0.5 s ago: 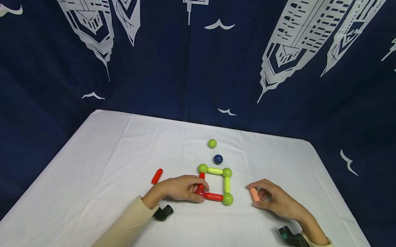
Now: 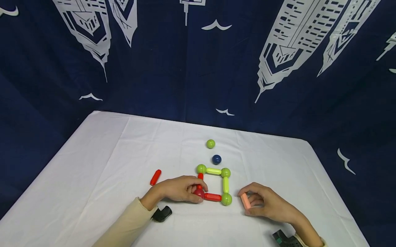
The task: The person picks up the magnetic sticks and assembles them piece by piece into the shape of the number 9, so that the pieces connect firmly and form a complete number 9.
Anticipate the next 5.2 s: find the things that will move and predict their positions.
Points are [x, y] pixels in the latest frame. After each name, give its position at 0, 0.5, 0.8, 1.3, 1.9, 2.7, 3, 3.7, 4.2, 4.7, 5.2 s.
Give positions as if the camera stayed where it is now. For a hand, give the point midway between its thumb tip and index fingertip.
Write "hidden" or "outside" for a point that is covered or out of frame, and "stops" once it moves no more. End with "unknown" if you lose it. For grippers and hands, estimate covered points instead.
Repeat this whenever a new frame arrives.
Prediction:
pink magnetic stick: [246, 201] [241, 208] [237, 212] [230, 213] [229, 212] [229, 213] [229, 213] [229, 213] [229, 213] [229, 212] [228, 207]
blue magnetic ball: [217, 160] [217, 160] [217, 160] [217, 160] [217, 160] [217, 160] [217, 160] [217, 160] [218, 160] [223, 159] [237, 170]
right hand: [246, 204] [243, 212] [239, 216] [231, 217] [231, 215] [234, 204] [234, 179] [222, 155] [221, 159] [226, 157] [240, 169]

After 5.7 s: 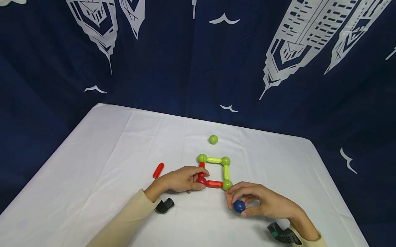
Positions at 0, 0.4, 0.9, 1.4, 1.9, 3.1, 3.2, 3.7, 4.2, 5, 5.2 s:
blue magnetic ball: [239, 207] [235, 215] [233, 213] stops
red magnetic stick: [158, 170] [158, 170] [158, 170] [158, 170] [158, 170] [158, 171] [158, 171] [159, 171] [170, 181] [208, 205] [211, 209]
left hand: [211, 183] [210, 184] [211, 182] [211, 181] [211, 181] [165, 172] [165, 173] [167, 177] [179, 184] [212, 208] [215, 210]
right hand: [241, 208] [239, 218] [233, 214] [235, 193] [232, 189] [231, 184] stops

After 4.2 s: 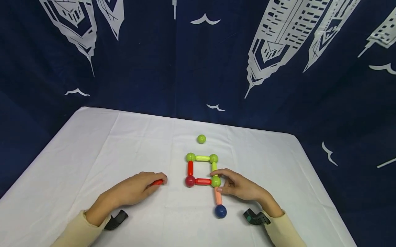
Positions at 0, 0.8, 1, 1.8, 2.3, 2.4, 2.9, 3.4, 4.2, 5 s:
red magnetic stick: [157, 183] [196, 205] [199, 208] [204, 211] stops
left hand: [167, 186] [199, 208] [203, 209] [206, 212] [205, 212] [206, 211] [205, 211] [206, 212] [204, 170] [208, 140]
right hand: [219, 183] [218, 182] [218, 182] [219, 182] [218, 182] [218, 182] [218, 182] [218, 206] [217, 212] [216, 212]

